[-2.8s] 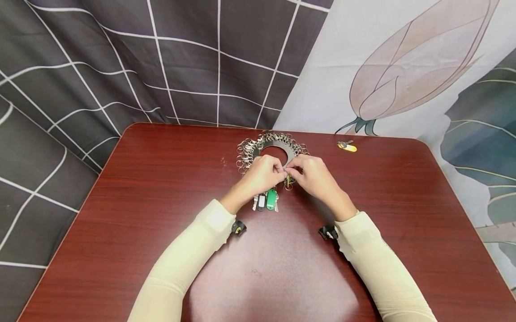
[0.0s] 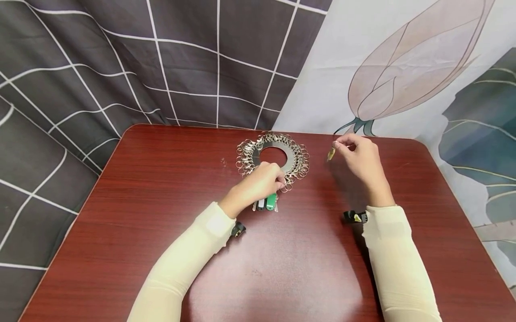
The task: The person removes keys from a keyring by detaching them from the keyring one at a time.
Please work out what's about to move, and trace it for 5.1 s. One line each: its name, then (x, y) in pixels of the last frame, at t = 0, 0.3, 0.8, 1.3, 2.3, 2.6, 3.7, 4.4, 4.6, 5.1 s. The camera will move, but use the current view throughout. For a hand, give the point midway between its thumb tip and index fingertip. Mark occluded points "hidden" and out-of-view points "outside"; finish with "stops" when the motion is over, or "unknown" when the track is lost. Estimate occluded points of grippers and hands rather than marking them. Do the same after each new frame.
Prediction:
key with yellow tag: (331, 154) (343, 149) (358, 149) (360, 154) hidden hidden (347, 156) stops
left hand: (287, 186) (277, 171) (239, 167) (221, 174) (233, 184) (239, 183) (261, 186) (270, 191) (270, 192) (275, 193)
right hand: (340, 143) (352, 138) (368, 138) (365, 144) (342, 149) (338, 149) (279, 190) (283, 191) (282, 190) (285, 186)

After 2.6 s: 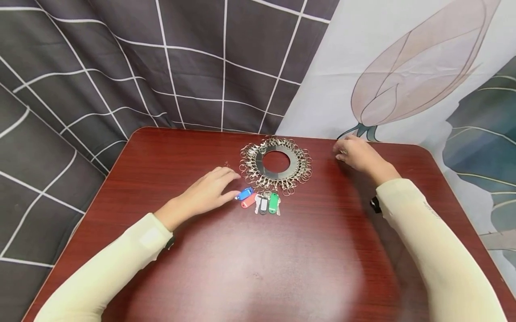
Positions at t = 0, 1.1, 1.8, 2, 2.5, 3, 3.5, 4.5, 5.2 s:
key with green tag: (274, 203) (274, 203) (274, 202) (275, 202) (283, 201) (287, 196) (285, 195) (288, 197) (293, 198)
left hand: (242, 186) (264, 189) (272, 193) (272, 194) (278, 196) (284, 192) stops
right hand: (341, 154) (282, 193) (285, 194) (285, 193) (288, 189) (289, 186) (285, 184) (288, 187) unknown

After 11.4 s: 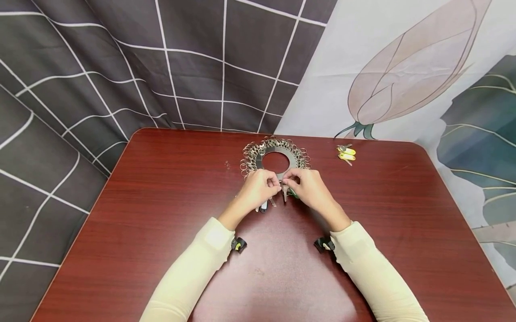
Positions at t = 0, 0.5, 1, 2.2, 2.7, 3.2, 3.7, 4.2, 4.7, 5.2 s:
key with green tag: (289, 192) (296, 187) (300, 182) (304, 170) (325, 162) (343, 163) (345, 163) (342, 165) (345, 165) (348, 166)
left hand: (282, 189) (282, 196) (283, 198) (279, 190) (274, 186) (265, 190) (257, 197) (254, 200) (250, 195) (252, 185)
right hand: (287, 180) (293, 174) (296, 171) (314, 155) (332, 148) (343, 152) (343, 160) (342, 162) (340, 158) (300, 166)

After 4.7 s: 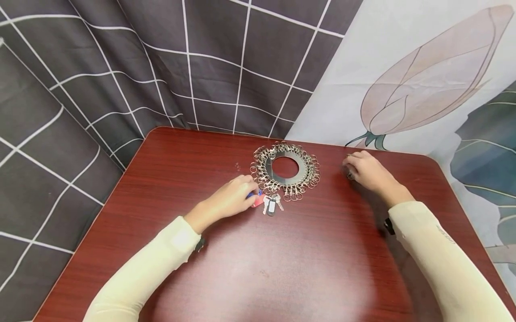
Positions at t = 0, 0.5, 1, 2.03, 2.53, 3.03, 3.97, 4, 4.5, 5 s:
key with black tag: (272, 207) (272, 207) (272, 207) (284, 212) (290, 212) (292, 210) (282, 201) stops
left hand: (259, 197) (262, 187) (266, 189) (273, 193) (276, 196) (277, 197) (284, 186) unknown
right hand: (350, 165) (310, 171) (282, 188) (287, 201) (291, 202) (293, 199) (292, 190) (292, 190) (293, 186) (291, 184)

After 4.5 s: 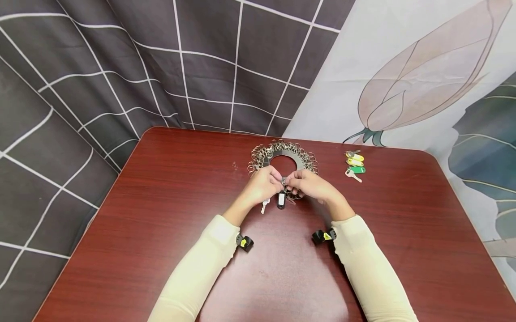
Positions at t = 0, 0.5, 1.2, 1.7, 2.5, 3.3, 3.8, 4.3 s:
key with black tag: (281, 199) (282, 198) (283, 193) (287, 188) stops

